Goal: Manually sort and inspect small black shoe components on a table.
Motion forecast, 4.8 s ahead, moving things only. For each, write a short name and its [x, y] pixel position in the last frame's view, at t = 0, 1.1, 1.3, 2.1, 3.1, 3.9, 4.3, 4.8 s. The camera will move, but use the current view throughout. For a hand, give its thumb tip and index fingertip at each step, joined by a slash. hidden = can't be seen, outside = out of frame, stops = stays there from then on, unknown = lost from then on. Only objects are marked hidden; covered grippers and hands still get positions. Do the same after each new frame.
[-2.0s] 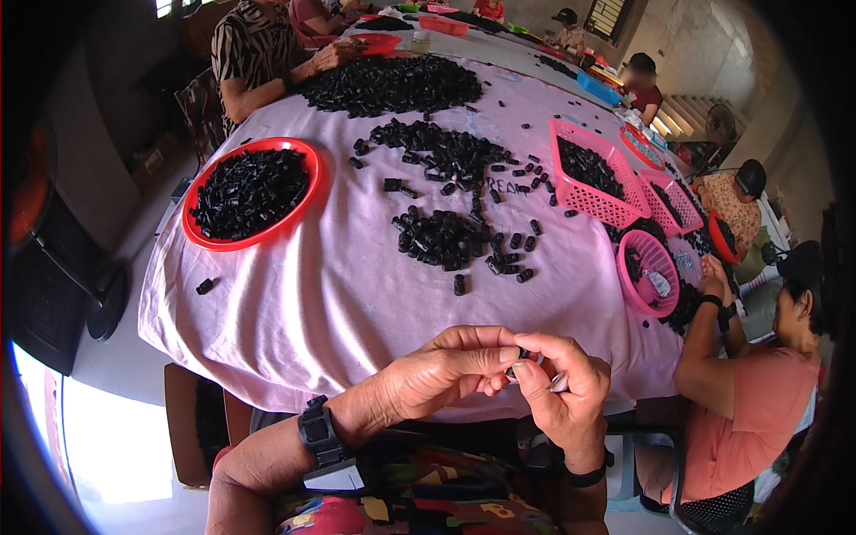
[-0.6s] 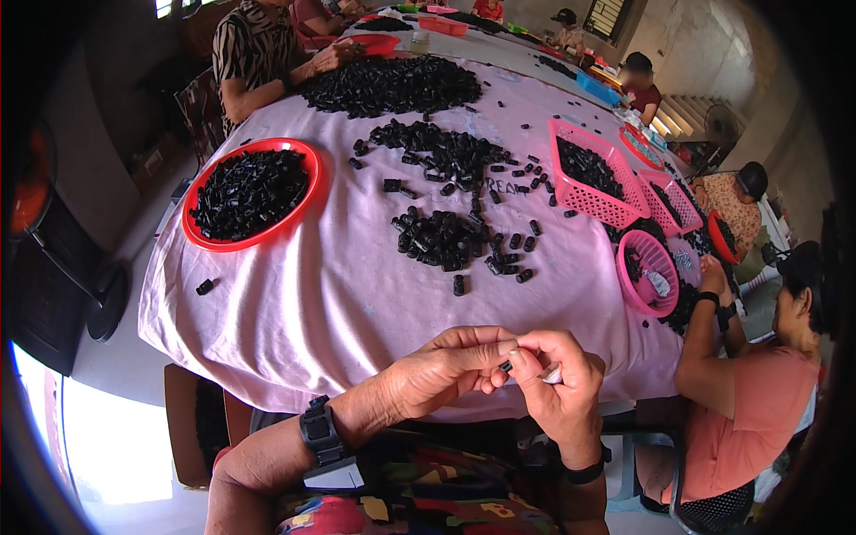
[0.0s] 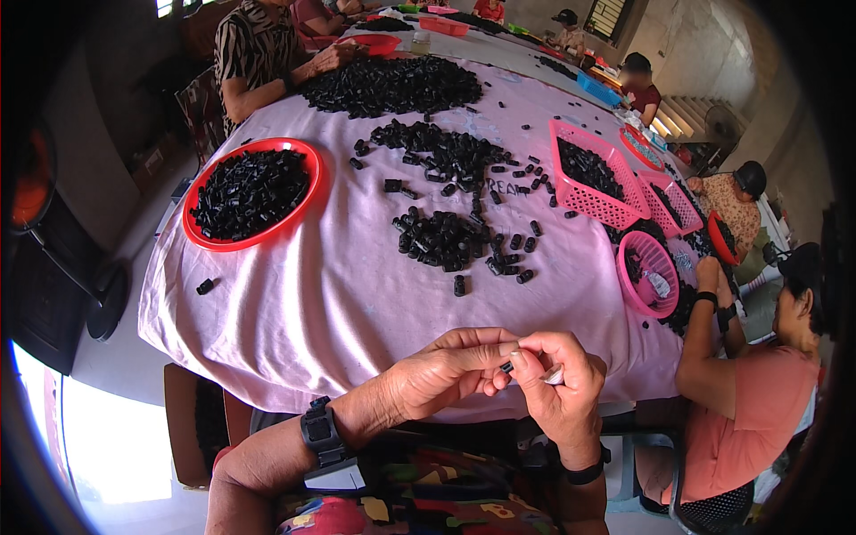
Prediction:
small black plastic shoe component: [508, 365] [504, 362] [504, 362] [503, 361] [515, 364] [520, 365] [526, 363] [527, 360]
small white-handled trimming blade: [552, 376] [546, 371] [546, 371] [543, 369] [560, 372] [574, 373] stops
left hand: [507, 349]/[524, 352] [504, 344]/[521, 346] [505, 344]/[521, 346] [503, 344]/[518, 348] [507, 349]/[530, 344] [512, 355]/[535, 348] stops
right hand: [516, 355]/[525, 343] [511, 350]/[522, 340] [510, 350]/[520, 339] [509, 348]/[518, 339] [527, 349]/[528, 341] [540, 355]/[533, 345] stops

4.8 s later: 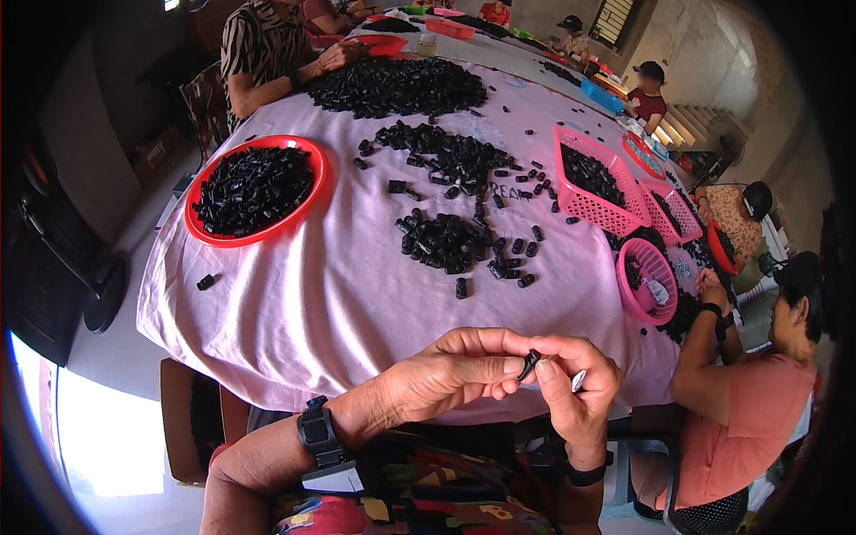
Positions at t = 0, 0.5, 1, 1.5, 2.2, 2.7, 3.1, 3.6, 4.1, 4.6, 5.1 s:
small white-handled trimming blade: [578, 381] [576, 380] [582, 375] [578, 379] [585, 380] [579, 375] [578, 376] [584, 375] [583, 374] [574, 379] [555, 375]
right hand: [544, 360]/[540, 347] [542, 363]/[539, 347] [548, 354]/[543, 342] [542, 361]/[540, 340] [546, 358]/[547, 340] [544, 358]/[541, 337] [542, 361]/[541, 341] [544, 361]/[544, 340] [543, 359]/[543, 342] [518, 377]/[551, 359] [496, 385]/[548, 369]

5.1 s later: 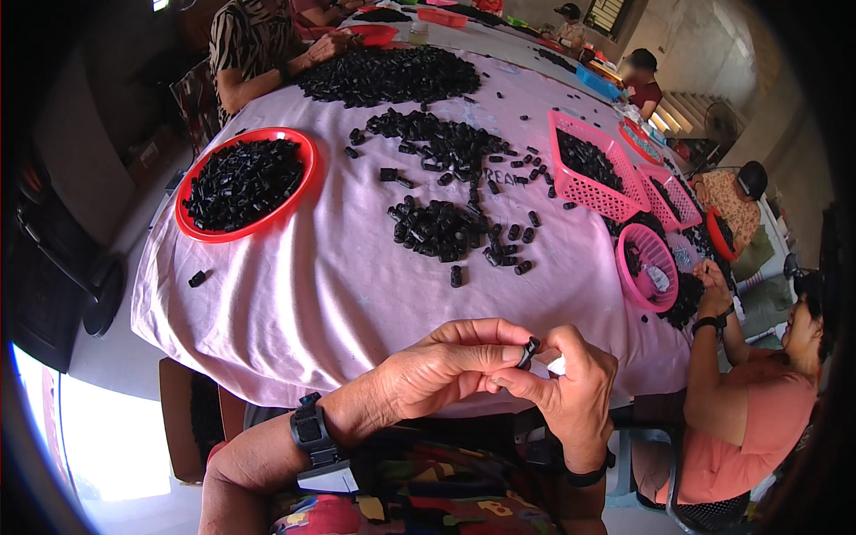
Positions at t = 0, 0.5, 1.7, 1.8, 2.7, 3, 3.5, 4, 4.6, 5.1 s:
small white-handled trimming blade: [555, 365] [555, 365] [554, 367] [565, 371] [569, 383] [562, 384] [557, 376] [552, 367] [548, 363] [546, 363]
left hand: [510, 354]/[528, 340] [510, 353]/[526, 341] [507, 353]/[522, 340] [507, 352]/[522, 339] [502, 327]/[523, 328] [502, 327]/[528, 326] [507, 335]/[534, 329] stops
right hand: [494, 376]/[547, 359] [491, 376]/[549, 359] [494, 377]/[547, 358] [506, 373]/[545, 346] [527, 360]/[540, 337] [514, 364]/[533, 344] [502, 368]/[539, 348] [494, 370]/[534, 345] [491, 367]/[526, 335] [489, 371]/[528, 342]

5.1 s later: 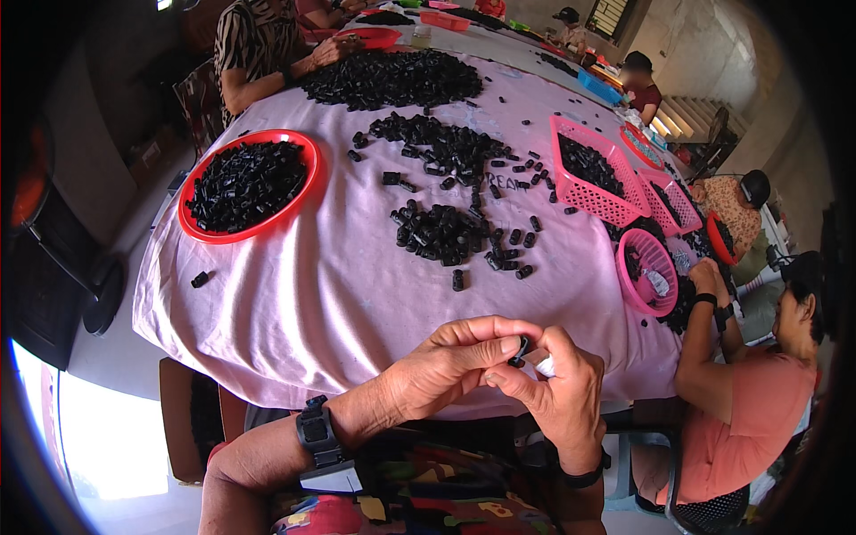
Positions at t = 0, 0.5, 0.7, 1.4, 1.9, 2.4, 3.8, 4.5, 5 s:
small white-handled trimming blade: [546, 366] [540, 365] [540, 365] [537, 364] [534, 363] [532, 363] [560, 379] [566, 390] [555, 402]
left hand: [513, 339]/[538, 333] [507, 337]/[531, 332] [507, 335]/[530, 333] [506, 334]/[526, 333] [503, 334]/[522, 333] [502, 333]/[519, 332] [507, 342]/[531, 332] stops
right hand: [489, 374]/[528, 346] [492, 366]/[522, 343] [491, 366]/[522, 345] [491, 365]/[521, 347] [489, 364]/[519, 346] [488, 364]/[518, 346] [505, 371]/[541, 353] [516, 366]/[541, 343] [514, 366]/[534, 346]

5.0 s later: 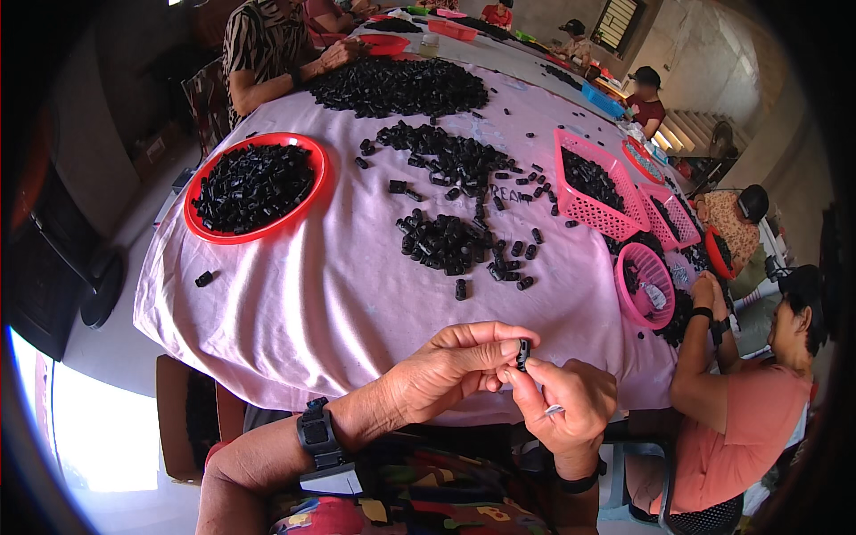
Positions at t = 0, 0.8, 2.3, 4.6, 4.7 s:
small white-handled trimming blade: [554, 409] [551, 408] [547, 400] [536, 395] [536, 395]
right hand: [515, 374]/[536, 355] [512, 375]/[534, 358] [507, 372]/[529, 359] [496, 375]/[515, 366] [496, 374]/[515, 365]

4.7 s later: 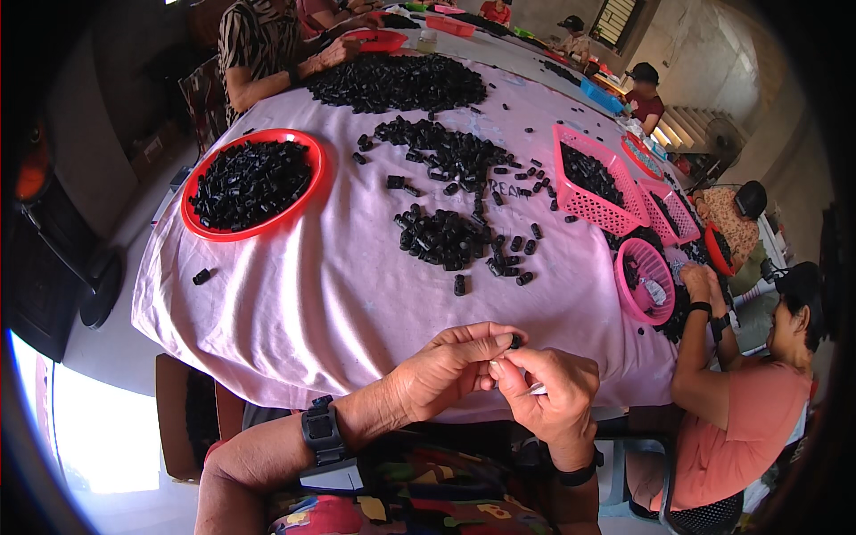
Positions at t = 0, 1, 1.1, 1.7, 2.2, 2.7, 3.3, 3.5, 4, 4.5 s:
small black plastic shoe component: [515, 342] [520, 344] [518, 346] [522, 349] [520, 346] [523, 349] stops
small white-handled trimming blade: [536, 388] [547, 398] [558, 400] [561, 390] [550, 402] [560, 385] [551, 372] stops
left hand: [504, 337]/[522, 339] [509, 338]/[530, 337] [508, 338]/[530, 336] [509, 339]/[533, 335] [511, 336]/[535, 335] [511, 340]/[537, 336] [518, 347]/[543, 344] stops
right hand: [496, 366]/[515, 357] [507, 368]/[520, 363] [514, 369]/[528, 363] [516, 369]/[540, 345] [517, 363]/[532, 347] [501, 373]/[539, 361] [491, 378]/[539, 362] stops

